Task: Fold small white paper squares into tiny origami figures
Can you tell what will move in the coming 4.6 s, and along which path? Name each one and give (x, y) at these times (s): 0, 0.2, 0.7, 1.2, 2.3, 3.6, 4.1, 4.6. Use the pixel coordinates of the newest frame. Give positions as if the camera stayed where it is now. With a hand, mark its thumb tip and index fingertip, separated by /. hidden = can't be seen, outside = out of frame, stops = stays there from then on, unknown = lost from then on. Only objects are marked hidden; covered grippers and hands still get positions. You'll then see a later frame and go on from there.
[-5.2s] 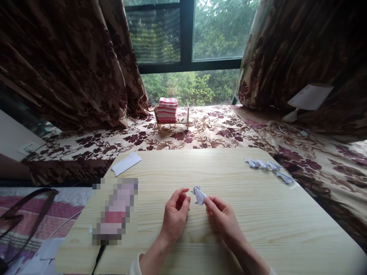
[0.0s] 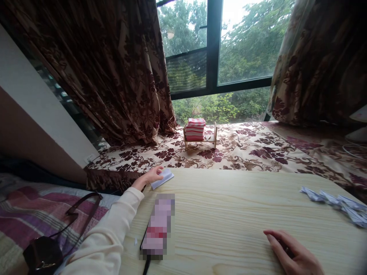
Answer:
white paper sheet: (163, 179) (163, 178) (179, 177) (248, 250) (261, 265) outside outside outside
left hand: (164, 173)/(165, 170) (165, 174)/(165, 171) (180, 179)/(183, 178) (250, 244)/(251, 244) (253, 257)/(253, 268) outside outside outside
right hand: (268, 239)/(264, 234) (268, 239)/(265, 235) (269, 233)/(263, 228) (254, 246)/(244, 239) (264, 257)/(257, 255) outside outside/(284, 262) outside

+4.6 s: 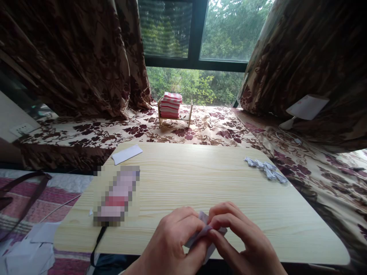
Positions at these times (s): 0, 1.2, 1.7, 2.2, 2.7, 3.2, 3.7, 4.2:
white paper sheet: (205, 235) (208, 243) (208, 243) (206, 238) (207, 236) (207, 235) (204, 232) (199, 209)
left hand: (207, 235)/(212, 243) (203, 232)/(207, 240) (202, 231)/(206, 237) (201, 234)/(199, 207) (199, 227)/(201, 228) (198, 220)/(200, 234) (195, 217)/(199, 229) (190, 200)/(194, 209)
right hand: (211, 230)/(211, 239) (215, 225)/(214, 237) (215, 225)/(214, 234) (217, 221)/(217, 231) (218, 218)/(216, 226) (217, 216)/(217, 224) (206, 215)/(206, 224) (213, 204)/(202, 201)

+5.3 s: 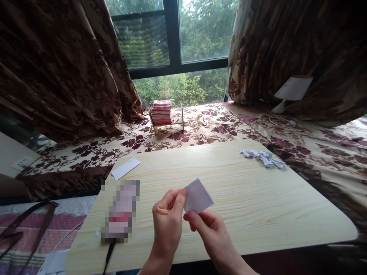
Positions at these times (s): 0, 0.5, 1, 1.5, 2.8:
white paper sheet: (197, 197) (195, 197) (194, 197) (195, 200) (197, 206)
left hand: (186, 193)/(190, 195) (185, 192)/(187, 191) (185, 192)/(187, 191) (188, 193)/(191, 193) (196, 211)/(198, 227)
right hand: (189, 210)/(185, 225) (189, 205)/(185, 206) (202, 197)/(209, 215) (198, 202)/(198, 213) (200, 209)/(196, 216)

